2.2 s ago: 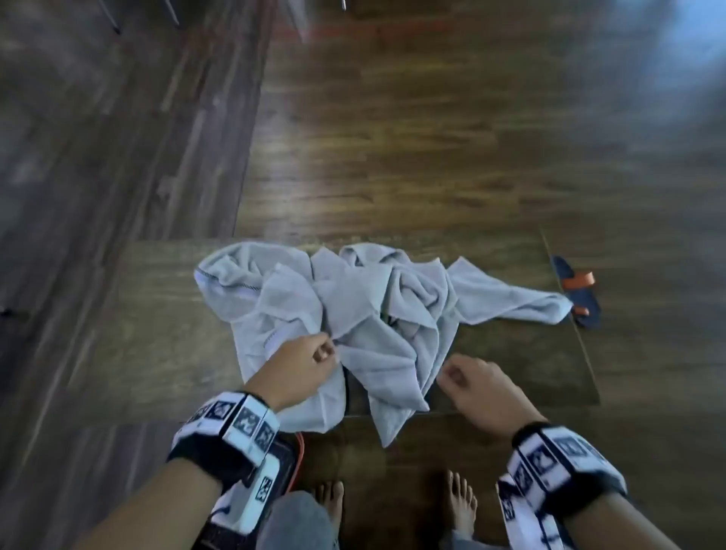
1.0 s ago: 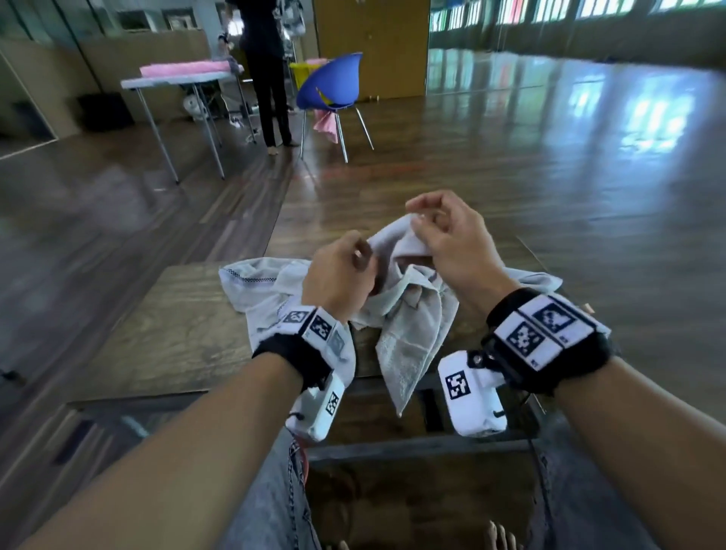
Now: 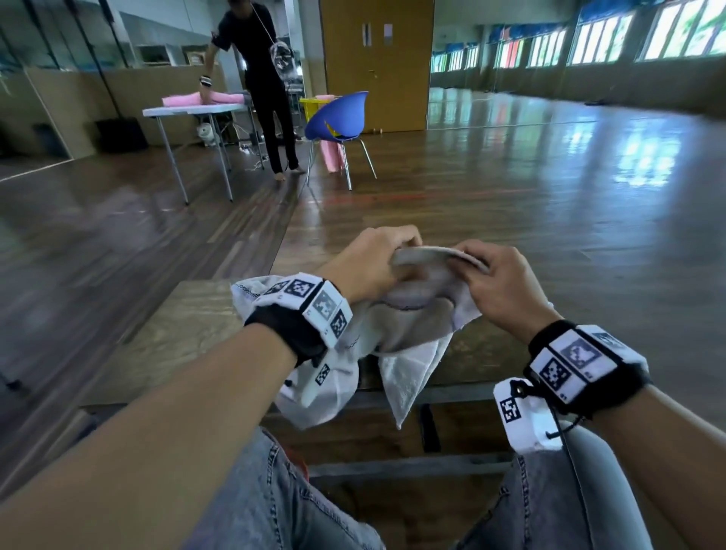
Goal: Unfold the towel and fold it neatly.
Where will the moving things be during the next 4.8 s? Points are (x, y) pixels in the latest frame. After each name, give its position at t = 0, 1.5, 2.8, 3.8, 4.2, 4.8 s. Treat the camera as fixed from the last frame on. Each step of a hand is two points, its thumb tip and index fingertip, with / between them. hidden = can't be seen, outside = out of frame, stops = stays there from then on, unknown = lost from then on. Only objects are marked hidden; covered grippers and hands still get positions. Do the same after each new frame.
grey towel with checkered stripe: (408, 301) (379, 372) (412, 266) (418, 232) (408, 227) (394, 242)
left hand: (418, 268)/(411, 263) (345, 348)/(340, 359) (400, 214)/(418, 216) (408, 225)/(403, 242) (353, 213)/(356, 217) (345, 230)/(359, 232)
right hand: (452, 261)/(442, 266) (417, 373)/(411, 377) (412, 290)/(404, 282) (434, 213)/(427, 215) (461, 200)/(456, 201) (447, 227)/(443, 226)

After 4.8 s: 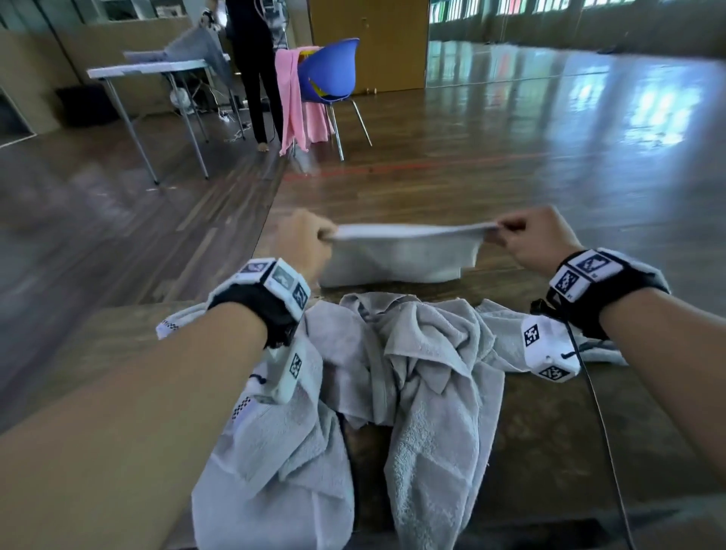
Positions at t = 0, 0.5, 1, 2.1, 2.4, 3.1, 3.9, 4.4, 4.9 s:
grey towel with checkered stripe: (403, 253) (421, 313) (511, 392) (433, 366) (434, 379) (452, 385) (486, 465) (514, 436) (536, 427)
left hand: (322, 242)/(346, 244) (314, 334)/(319, 346) (312, 351)/(297, 368) (350, 279)/(348, 292) (354, 303)/(354, 312) (348, 386)/(353, 372) (542, 405)/(525, 392) (540, 378)/(532, 389) (595, 370)/(567, 374)
right hand: (490, 228)/(482, 226) (533, 324)/(531, 328) (717, 355)/outside (484, 279)/(490, 285) (480, 304)/(486, 309) (537, 334)/(535, 331) (540, 418)/(533, 413) (544, 408)/(554, 402) (569, 405)/(591, 397)

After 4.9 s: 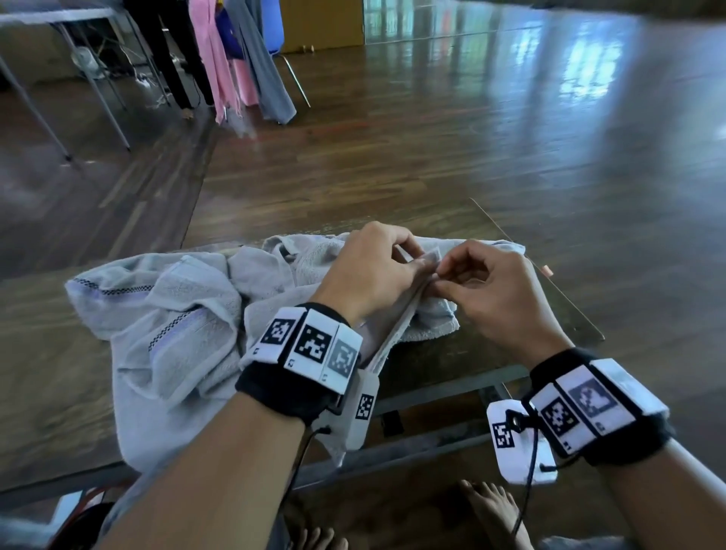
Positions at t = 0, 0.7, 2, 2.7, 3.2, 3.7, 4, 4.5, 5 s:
grey towel with checkered stripe: (403, 308) (381, 290) (382, 335) (374, 345) (373, 351) (407, 296) (380, 308) (359, 309) (356, 306)
left hand: (441, 254)/(424, 262) (368, 202)/(365, 215) (426, 283)/(426, 279) (436, 296)/(413, 289) (423, 312)/(405, 316) (357, 323)/(342, 335) (286, 297)/(283, 309) (251, 296)/(246, 288) (255, 303)/(227, 306)
right hand: (430, 289)/(441, 277) (431, 284)/(444, 273) (421, 285)/(433, 271) (423, 281)/(426, 274) (417, 290)/(414, 281) (484, 247)/(484, 241) (491, 258)/(494, 256) (478, 257)/(480, 256) (491, 248)/(493, 245)

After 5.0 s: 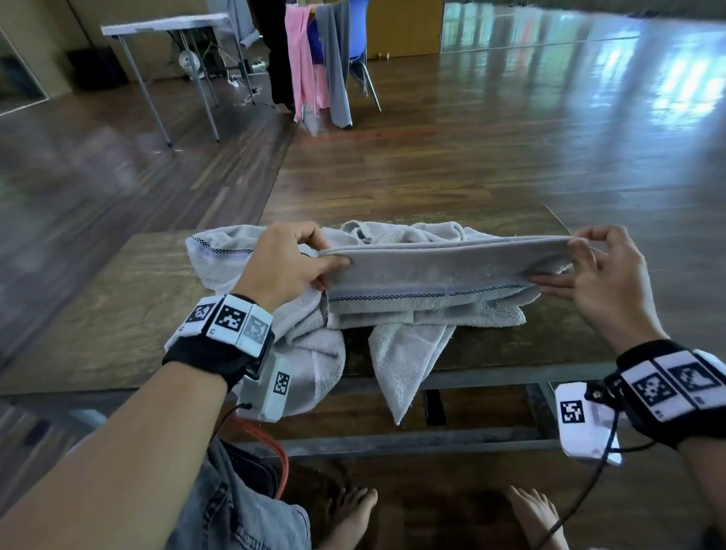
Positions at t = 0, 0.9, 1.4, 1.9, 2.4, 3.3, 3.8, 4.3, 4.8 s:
grey towel with checkered stripe: (437, 278) (441, 304) (430, 318) (426, 324) (443, 323) (498, 290) (500, 289) (511, 298) (545, 316)
left hand: (352, 262)/(328, 263) (318, 307)/(307, 299) (342, 276)/(333, 281) (344, 294)/(332, 293) (354, 276)/(349, 281) (422, 288)/(391, 302) (433, 293)/(405, 295) (494, 272)/(480, 270) (539, 359)/(545, 298)
right hand: (572, 240)/(575, 237) (579, 288)/(584, 297) (526, 276)/(527, 284) (493, 295)/(495, 297) (543, 299)/(545, 304) (592, 324)/(607, 316) (544, 324)/(535, 300) (494, 329)/(491, 307) (557, 303)/(562, 306)

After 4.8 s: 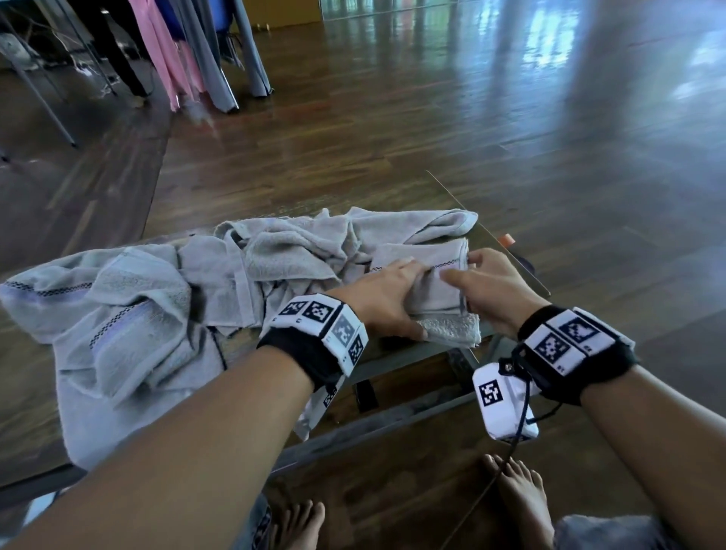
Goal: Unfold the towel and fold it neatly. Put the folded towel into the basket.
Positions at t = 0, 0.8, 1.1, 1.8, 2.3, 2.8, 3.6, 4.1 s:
grey towel with checkered stripe: (429, 289) (432, 286) (427, 286) (430, 289) (429, 289) (419, 290) (412, 294) (339, 220)
left hand: (426, 337)/(427, 271) (444, 328)/(434, 278) (445, 333)/(447, 283) (472, 292)/(476, 296) (458, 291)/(452, 287) (422, 296)/(411, 264) (399, 281)/(374, 284) (320, 190)/(333, 199)
right hand: (439, 274)/(444, 275) (450, 280)/(455, 249) (454, 275)/(454, 264) (484, 282)/(471, 289) (467, 285)/(481, 292) (423, 284)/(434, 256) (419, 294)/(440, 260) (392, 187)/(411, 201)

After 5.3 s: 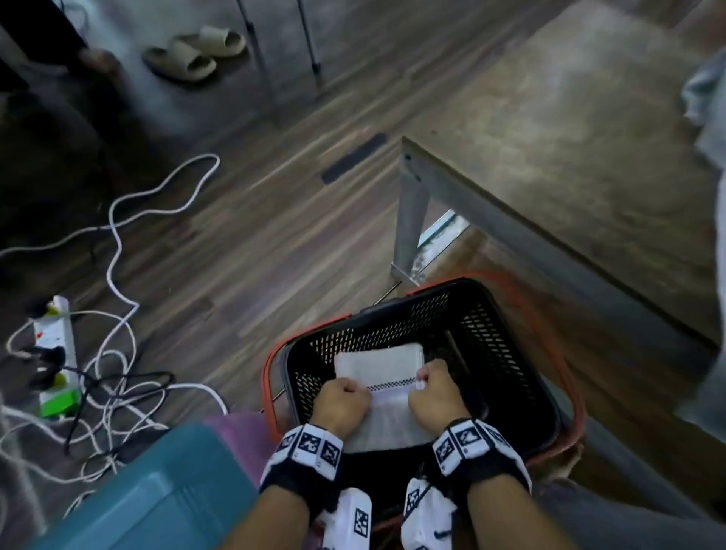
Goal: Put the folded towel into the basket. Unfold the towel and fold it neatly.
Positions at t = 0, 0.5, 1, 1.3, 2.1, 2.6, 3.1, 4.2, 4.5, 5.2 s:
grey towel with checkered stripe: (383, 395) (370, 389) (378, 400) (395, 433) hidden hidden hidden hidden hidden hidden
left hand: (364, 399)/(365, 410) (351, 407)/(359, 407) (359, 392)/(357, 400) (412, 305)/(416, 322) unknown
right hand: (422, 399)/(420, 381) (412, 402)/(403, 384) (410, 368)/(410, 367) (467, 228)/(471, 246) unknown

